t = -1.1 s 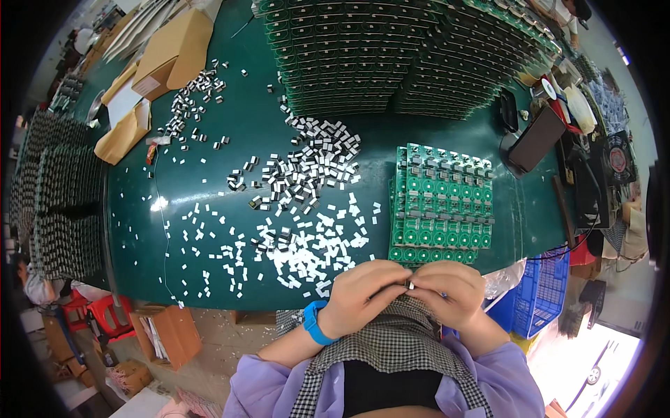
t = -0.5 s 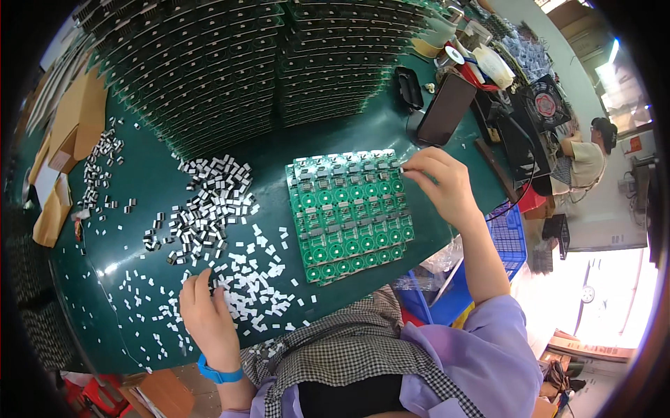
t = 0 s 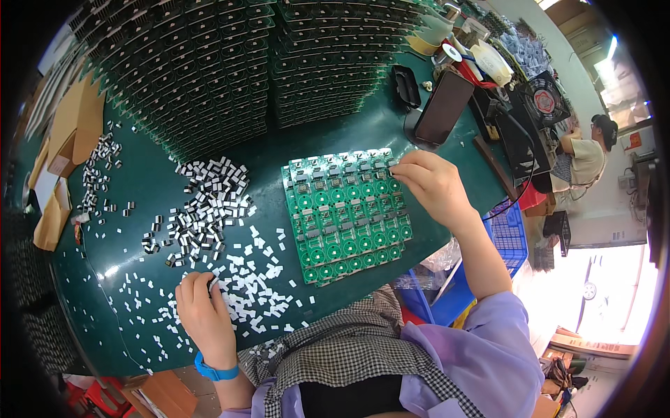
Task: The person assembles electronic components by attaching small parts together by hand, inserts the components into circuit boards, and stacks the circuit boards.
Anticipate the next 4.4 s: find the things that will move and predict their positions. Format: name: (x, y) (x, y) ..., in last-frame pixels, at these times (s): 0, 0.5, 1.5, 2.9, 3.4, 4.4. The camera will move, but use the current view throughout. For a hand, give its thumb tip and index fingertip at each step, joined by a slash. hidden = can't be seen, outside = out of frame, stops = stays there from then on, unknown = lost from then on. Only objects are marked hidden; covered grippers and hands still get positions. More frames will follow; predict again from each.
green circuit board panel: (348, 209) (350, 208) (340, 225) stops
small black and white component: (213, 282) (312, 262) (304, 292) (333, 321) (315, 305) (316, 265)
left hand: (212, 287)/(206, 278) (305, 267)/(308, 256) (303, 295)/(298, 282) (330, 319)/(323, 315) (303, 308)/(302, 304) (230, 289)/(219, 278)
right hand: (403, 178)/(397, 169) (403, 179)/(398, 164) (385, 236)/(381, 214) (332, 328)/(327, 316) (324, 303)/(321, 295) (329, 297)/(317, 285)

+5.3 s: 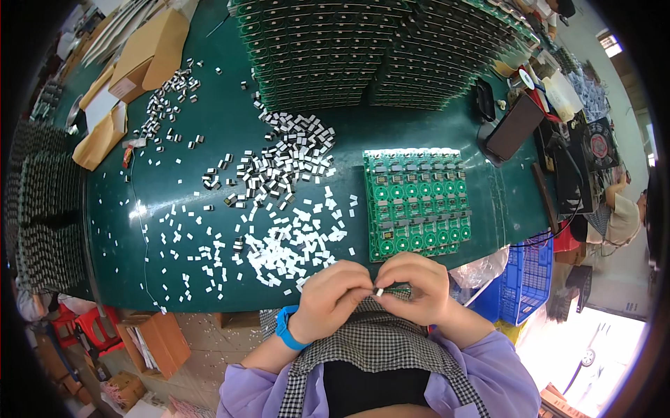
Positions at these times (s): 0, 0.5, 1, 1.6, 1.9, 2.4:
small black and white component: (378, 292) (380, 283) (406, 233) stops
small black and white component: hidden hidden (276, 237) (371, 276) (383, 274) (384, 288)
left hand: (368, 290)/(368, 282) (369, 286)/(368, 281) (277, 242)/(272, 232) (363, 279)/(368, 269) (372, 281)/(376, 271) (375, 289)/(374, 280)
right hand: (377, 295)/(379, 283) (384, 290)/(386, 277) (420, 242)/(414, 230) (373, 283)/(375, 260) (383, 282)/(387, 266) (382, 296)/(385, 280)

